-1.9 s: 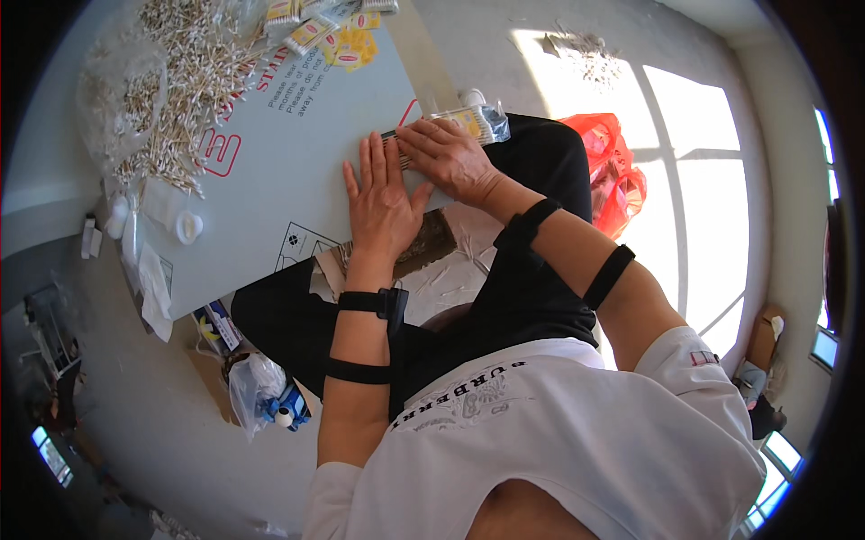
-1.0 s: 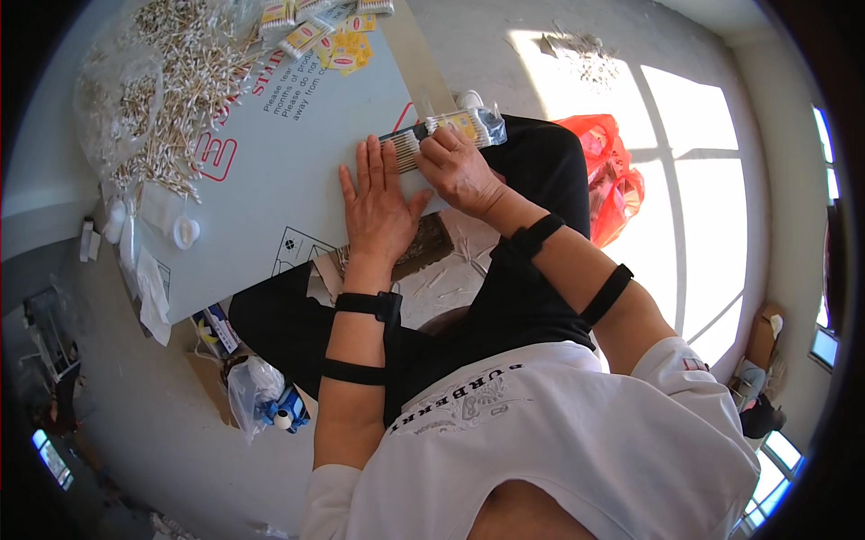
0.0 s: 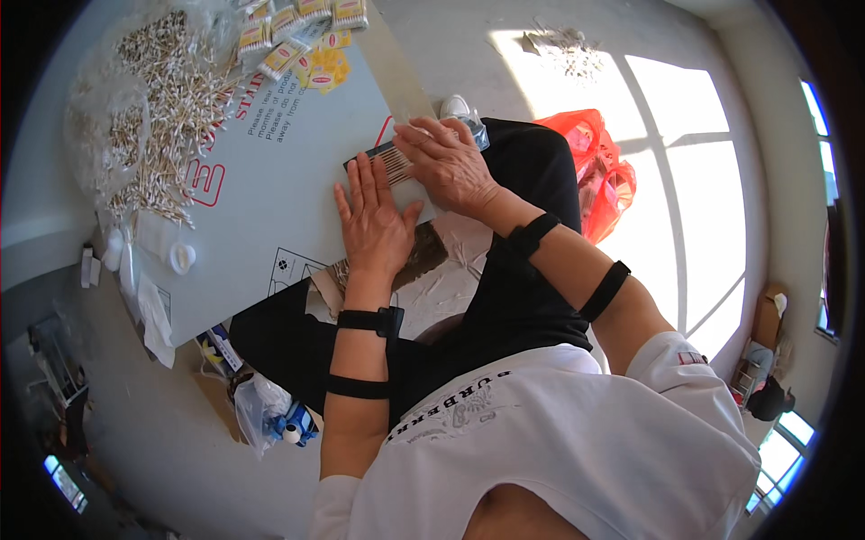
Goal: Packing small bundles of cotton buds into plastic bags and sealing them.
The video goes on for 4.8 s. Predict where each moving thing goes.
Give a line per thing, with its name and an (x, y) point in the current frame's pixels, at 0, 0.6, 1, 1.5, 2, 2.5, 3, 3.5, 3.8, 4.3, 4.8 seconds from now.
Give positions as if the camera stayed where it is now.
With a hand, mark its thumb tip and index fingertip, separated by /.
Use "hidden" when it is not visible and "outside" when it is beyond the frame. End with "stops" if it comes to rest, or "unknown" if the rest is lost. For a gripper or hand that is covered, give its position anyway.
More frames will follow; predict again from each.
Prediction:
small clear plastic bag with yellow label: (462, 131) (431, 145) (430, 145) (429, 144) (434, 144) (431, 148) (436, 143) (438, 143) (439, 142) (433, 148) (442, 140)
bundle of cotton buds: (392, 163) (397, 159) (400, 156) (404, 153) (397, 159) (402, 156) (418, 148) (425, 150) (428, 148) (426, 151) (431, 146)
right hand: (412, 184)/(394, 161) (432, 137)/(423, 111) (432, 138)/(422, 113) (430, 137)/(421, 111) (460, 107)/(439, 115) (452, 111)/(430, 122) (453, 114)/(430, 125) (454, 115)/(429, 127) (455, 113)/(430, 125) (467, 114)/(454, 122) (468, 110)/(453, 124)

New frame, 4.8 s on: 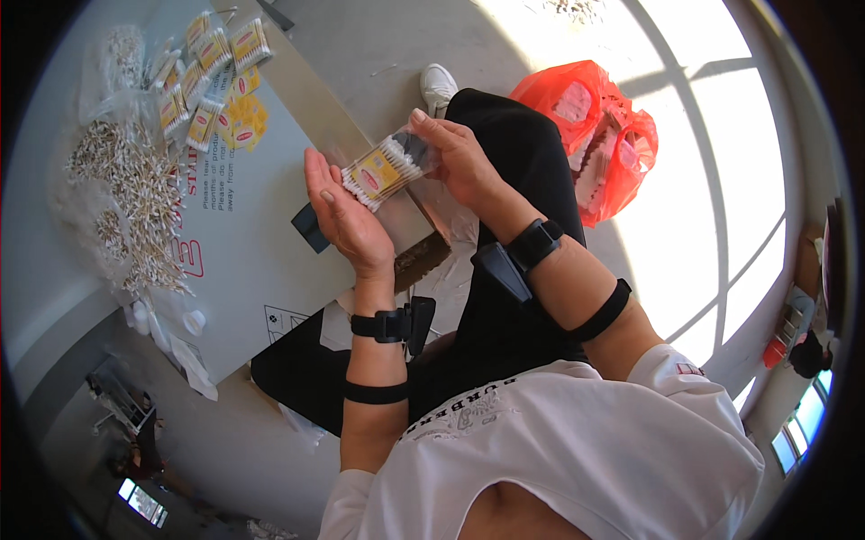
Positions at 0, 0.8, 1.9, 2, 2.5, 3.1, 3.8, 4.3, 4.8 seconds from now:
small clear plastic bag with yellow label: (383, 169) (380, 173) (423, 144) (430, 138) (454, 112) (425, 125) (423, 129) (425, 128) (436, 127)
bundle of cotton buds: (377, 173) (377, 176) (418, 148) (425, 142) (448, 117) (423, 129) (421, 132) (424, 131) (432, 130)
dark blue patterned strip: (311, 227) (311, 227) (311, 227) (336, 207) (309, 234) (305, 240) (307, 238) (309, 237) (344, 195)
right hand: (418, 110)/(406, 129) (390, 123)/(385, 151) (467, 84)/(427, 112) (465, 85)/(427, 112) (453, 98)/(458, 104) (385, 109)/(392, 63) (386, 111)/(388, 70) (388, 111)/(390, 68) (453, 108)/(454, 121)

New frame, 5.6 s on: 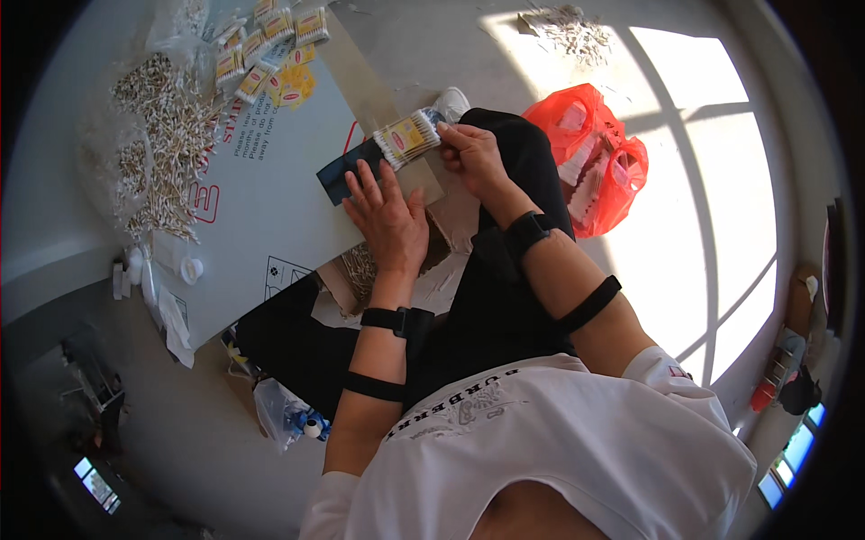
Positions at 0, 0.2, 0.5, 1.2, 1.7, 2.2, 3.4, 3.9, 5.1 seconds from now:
small clear plastic bag with yellow label: (409, 138) (405, 138) (403, 138) (401, 137) (416, 132) (399, 142) (402, 145) (402, 145) (402, 155)
bundle of cotton buds: (407, 139) (402, 139) (399, 140) (398, 139) (413, 133) (397, 143) (399, 147) (399, 147) (401, 157)
left hand: (418, 191)/(382, 163) (405, 186)/(376, 161) (379, 178)/(355, 162) (392, 164)/(355, 128) (424, 148)/(400, 107) (346, 137)/(328, 124) (355, 149)/(346, 128) (360, 154)/(351, 130) (365, 156)/(357, 130)
right hand: (439, 121)/(437, 136) (433, 125)/(429, 138) (435, 121)/(431, 135) (427, 127)/(426, 136) (427, 128)/(426, 139) (413, 99)/(404, 126) (426, 149)/(401, 128) (423, 168)/(395, 136) (417, 178)/(384, 141)

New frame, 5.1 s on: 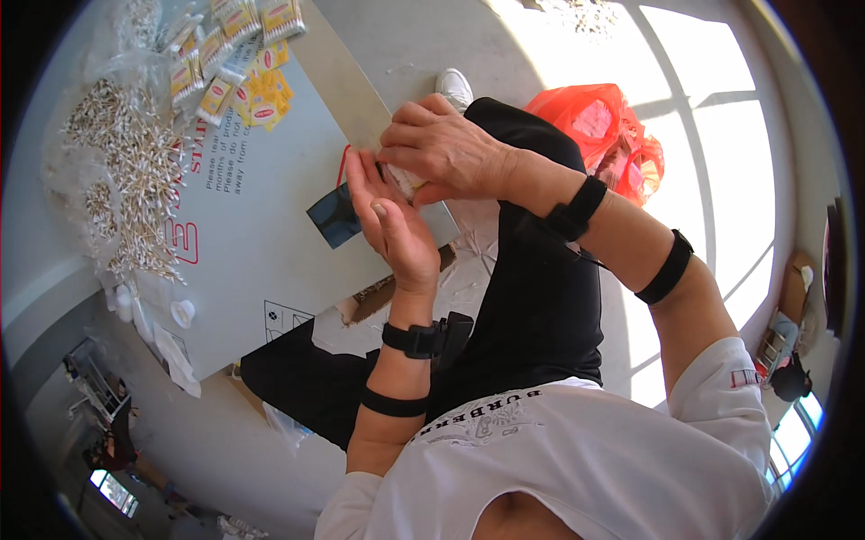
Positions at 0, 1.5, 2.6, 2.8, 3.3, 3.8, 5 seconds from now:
small clear plastic bag with yellow label: (407, 177) (410, 176) (432, 150) (420, 153) (432, 154) (427, 158) (422, 159)
bundle of cotton buds: (406, 180) (409, 178) (432, 150) (420, 153) (432, 154) (427, 158) (421, 161)
left hand: (368, 205)/(351, 153) (374, 196)/(352, 154) (423, 176)/(408, 118) (406, 183)/(412, 134) (444, 178)/(418, 110) (461, 184)/(394, 126) (378, 197)/(344, 164)
right hand: (426, 202)/(384, 162) (421, 201)/(389, 159) (424, 165)/(425, 157) (415, 171)/(419, 159) (458, 131)/(432, 143) (444, 122)/(418, 132) (441, 126)/(429, 113)

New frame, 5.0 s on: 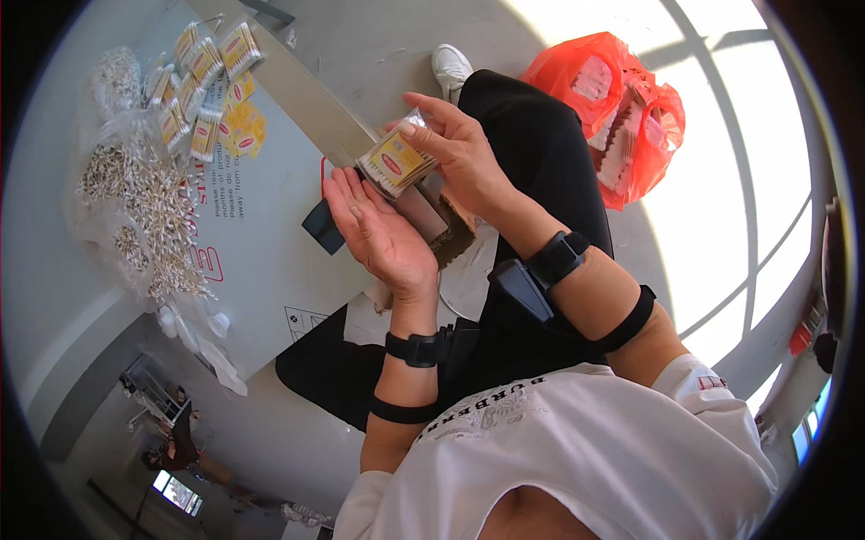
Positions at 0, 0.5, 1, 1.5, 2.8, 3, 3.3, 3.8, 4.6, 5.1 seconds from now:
small clear plastic bag with yellow label: (399, 157) (402, 154) (416, 145) (459, 137) (353, 243) (354, 244) (353, 247) (357, 245) (358, 257) (347, 250)
bundle of cotton buds: (399, 158) (402, 154) (416, 145) (459, 137) hidden hidden hidden hidden hidden hidden
left hand: (354, 206)/(326, 175) (355, 195)/(332, 162) (354, 196)/(337, 158) (403, 186)/(383, 144) (354, 242)/(344, 251) (352, 248)/(343, 256) (351, 250)/(343, 254) (359, 243)/(350, 243) (340, 252)/(339, 257) (344, 257)/(329, 257)
right hand: (405, 122)/(402, 105) (393, 129)/(405, 111) (420, 99)/(435, 112) (441, 94)/(436, 109) (369, 252)/(356, 243) (368, 244)/(365, 243) (367, 247)/(365, 246) (367, 247)/(363, 242) (364, 240)/(356, 239) (365, 231)/(356, 233)

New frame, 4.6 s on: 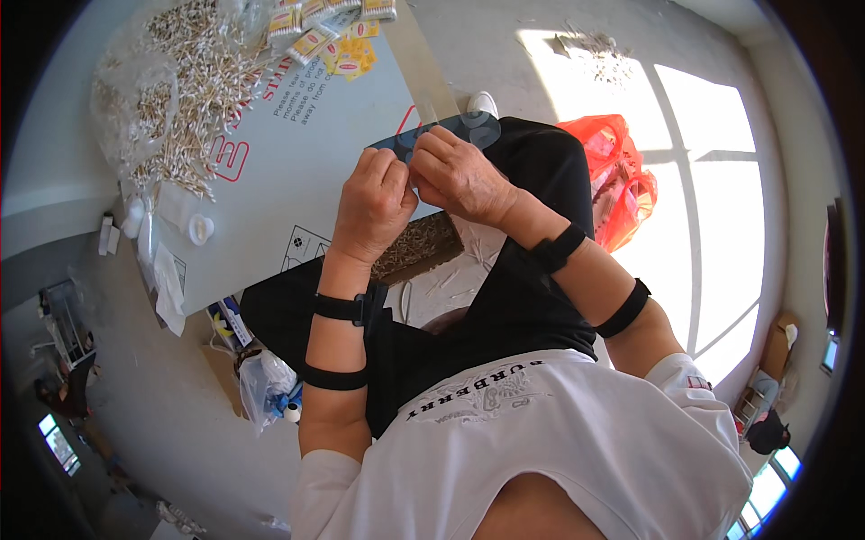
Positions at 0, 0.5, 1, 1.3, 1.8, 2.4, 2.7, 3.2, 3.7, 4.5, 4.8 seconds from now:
small clear plastic bag with yellow label: (414, 188) (404, 180) (406, 179) (419, 175) (413, 173) (413, 165) (415, 165) (410, 169) stops
left hand: (396, 180)/(401, 178) (396, 187)/(389, 177) (396, 182)/(390, 180) (396, 182)/(391, 180) (405, 179)/(398, 176) (406, 166)/(391, 165) (421, 168)/(404, 166) (415, 176)/(404, 164) (410, 180)/(400, 166) (404, 178)/(402, 161) (408, 174)/(402, 156)
right hand: (422, 178)/(423, 170) (423, 173)/(422, 167) (421, 174)/(419, 169) (448, 172)/(449, 161) (423, 173)/(430, 168) (423, 164)/(429, 157) (422, 166)/(429, 159) (425, 176)/(420, 161) (428, 173)/(422, 162) (427, 172)/(419, 161) (423, 170)/(416, 154)

